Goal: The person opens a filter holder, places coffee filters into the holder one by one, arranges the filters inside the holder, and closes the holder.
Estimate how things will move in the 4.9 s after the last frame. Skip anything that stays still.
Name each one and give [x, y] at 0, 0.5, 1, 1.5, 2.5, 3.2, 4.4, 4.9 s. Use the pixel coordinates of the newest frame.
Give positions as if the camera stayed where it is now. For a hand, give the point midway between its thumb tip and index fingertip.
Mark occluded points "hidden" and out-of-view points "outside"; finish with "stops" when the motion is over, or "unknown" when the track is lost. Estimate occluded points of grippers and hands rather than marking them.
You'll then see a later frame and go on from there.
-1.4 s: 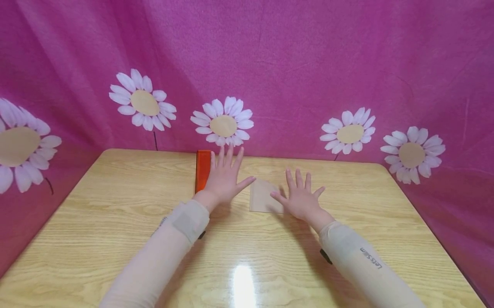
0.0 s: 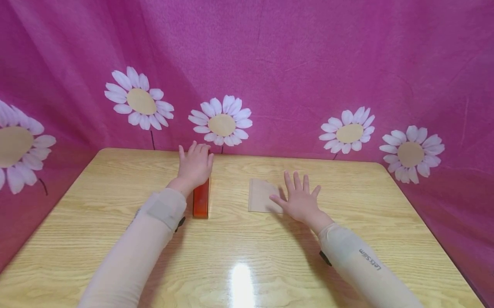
orange filter holder with translucent hinged lid: [201, 193] [201, 192] [201, 192] [201, 193] [202, 196] [209, 197] [210, 202] [207, 202]
left hand: [217, 152] [217, 152] [216, 153] [216, 155] [214, 160] [216, 165] [215, 172] [215, 173]

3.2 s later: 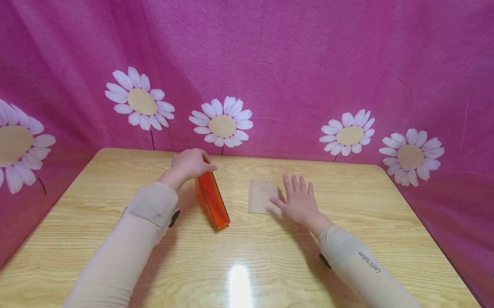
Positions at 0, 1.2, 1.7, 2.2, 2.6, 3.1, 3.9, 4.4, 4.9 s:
left hand: [216, 166] [216, 173] [216, 174] [217, 175] [217, 176] [217, 176] [207, 190] stops

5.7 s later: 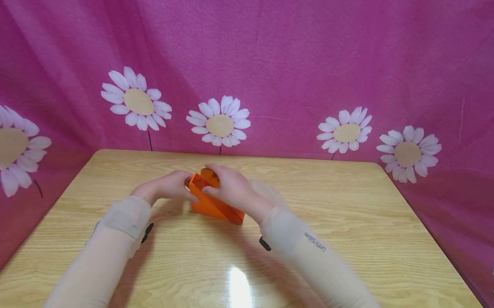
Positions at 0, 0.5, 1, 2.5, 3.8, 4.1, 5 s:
orange filter holder with translucent hinged lid: [213, 203] [214, 203] [217, 204] [223, 209] stops
right hand: [208, 175] [220, 177] [235, 180] [272, 199] [275, 199] [282, 193] [281, 193]

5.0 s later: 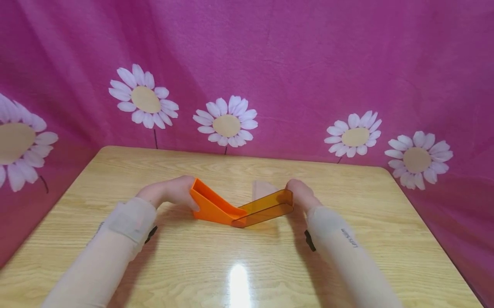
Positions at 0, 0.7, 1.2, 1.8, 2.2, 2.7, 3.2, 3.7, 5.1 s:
brown paper coffee filter: [266, 190] [268, 188] [273, 185] [277, 179] [285, 172] [287, 168] [281, 159] [261, 156] [226, 181]
right hand: [287, 196] [288, 191] [288, 186] [292, 178] [298, 170] [301, 165] [296, 158] [280, 157] [246, 179]

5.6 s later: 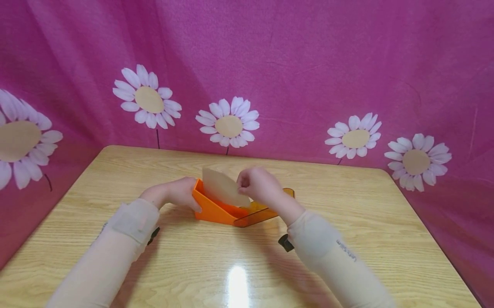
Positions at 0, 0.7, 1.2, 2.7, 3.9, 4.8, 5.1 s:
brown paper coffee filter: [224, 188] [221, 195] [220, 196] stops
brown paper coffee filter: [269, 186] [269, 186] [269, 186] [269, 186] [269, 186] [274, 182] [277, 180]
right hand: [243, 189] [241, 196] [239, 198] [289, 168] [288, 191] [291, 183] [294, 180]

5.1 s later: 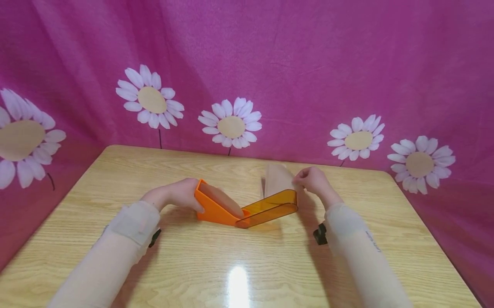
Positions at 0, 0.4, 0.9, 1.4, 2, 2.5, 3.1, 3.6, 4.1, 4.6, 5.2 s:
brown paper coffee filter: [280, 181] [282, 182] [280, 181] [283, 169] [268, 153] [250, 157] [233, 171] [230, 181] [224, 188] [221, 194] [220, 196]
right hand: [296, 181] [298, 181] [296, 180] [299, 166] [288, 156] [272, 161] [255, 172] [249, 181] [243, 188] [241, 195] [241, 199]

